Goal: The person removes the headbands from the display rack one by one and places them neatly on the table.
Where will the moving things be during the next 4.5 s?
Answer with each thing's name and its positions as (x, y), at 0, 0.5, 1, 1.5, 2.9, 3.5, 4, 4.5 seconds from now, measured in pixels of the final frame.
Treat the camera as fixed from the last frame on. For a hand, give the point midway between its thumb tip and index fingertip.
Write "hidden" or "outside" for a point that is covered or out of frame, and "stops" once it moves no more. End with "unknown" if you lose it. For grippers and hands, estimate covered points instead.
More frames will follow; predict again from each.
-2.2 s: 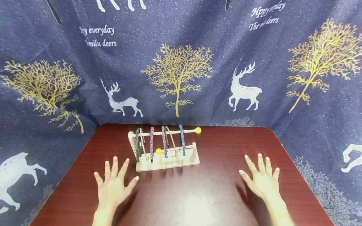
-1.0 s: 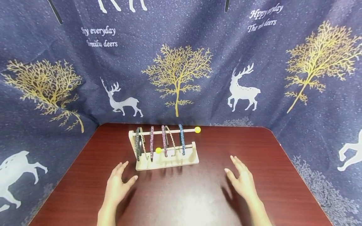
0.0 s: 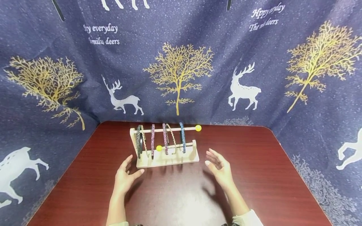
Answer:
blue glitter headband: (183, 137) (183, 137) (183, 137) (183, 137) (186, 127) (196, 122) (203, 121) (211, 125)
right hand: (208, 157) (194, 154) (189, 149) (184, 149) (187, 139) (196, 132) (204, 131) (210, 133)

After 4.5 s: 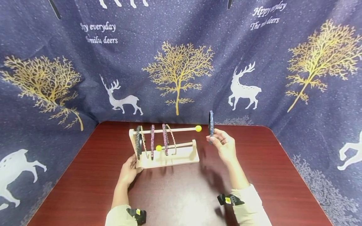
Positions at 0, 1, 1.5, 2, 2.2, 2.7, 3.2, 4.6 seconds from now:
blue glitter headband: (212, 125) (218, 133) (214, 135) (210, 137) stops
right hand: (211, 134) (213, 141) (208, 143) (204, 146) (203, 146) (202, 146) (203, 144) (190, 147)

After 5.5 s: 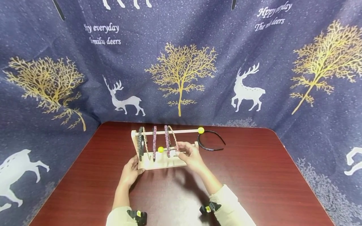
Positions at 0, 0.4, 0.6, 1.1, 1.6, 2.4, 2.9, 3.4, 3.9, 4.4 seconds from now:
thin beige twisted headband: (174, 139) (173, 138) (175, 132) (178, 128) (184, 125) (207, 123) (223, 130) (239, 136) (245, 137) (242, 138)
right hand: (176, 150) (177, 149) (178, 146) (181, 142) (187, 140) (208, 136) (220, 140) (230, 145) (235, 145) (234, 145)

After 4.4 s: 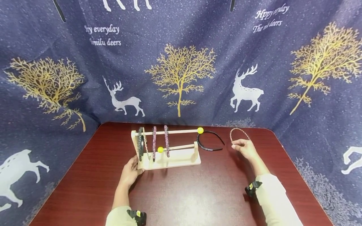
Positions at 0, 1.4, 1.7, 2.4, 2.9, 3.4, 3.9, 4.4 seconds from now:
right hand: (233, 145) (227, 147) (226, 147) (222, 143) (214, 146) (202, 152) (189, 154) (178, 154)

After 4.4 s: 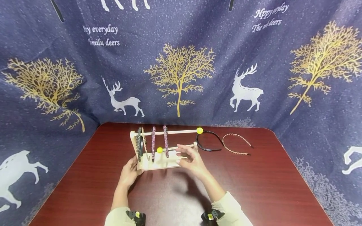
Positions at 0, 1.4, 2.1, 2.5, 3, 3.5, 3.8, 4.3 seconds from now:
purple glitter headband: (166, 141) (169, 135) (185, 128) (193, 127) (205, 127) (221, 131) (227, 133) (238, 139)
right hand: (177, 154) (169, 147) (184, 141) (192, 139) (204, 138) (219, 141) (225, 144) (233, 149)

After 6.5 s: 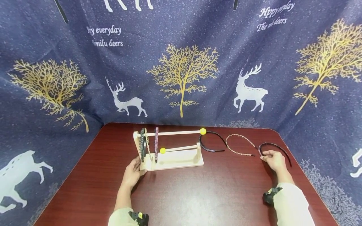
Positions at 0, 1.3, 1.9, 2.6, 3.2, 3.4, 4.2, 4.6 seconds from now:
right hand: (263, 157) (250, 148) (231, 150) (207, 153) (185, 154) (178, 154) (158, 152) (155, 154)

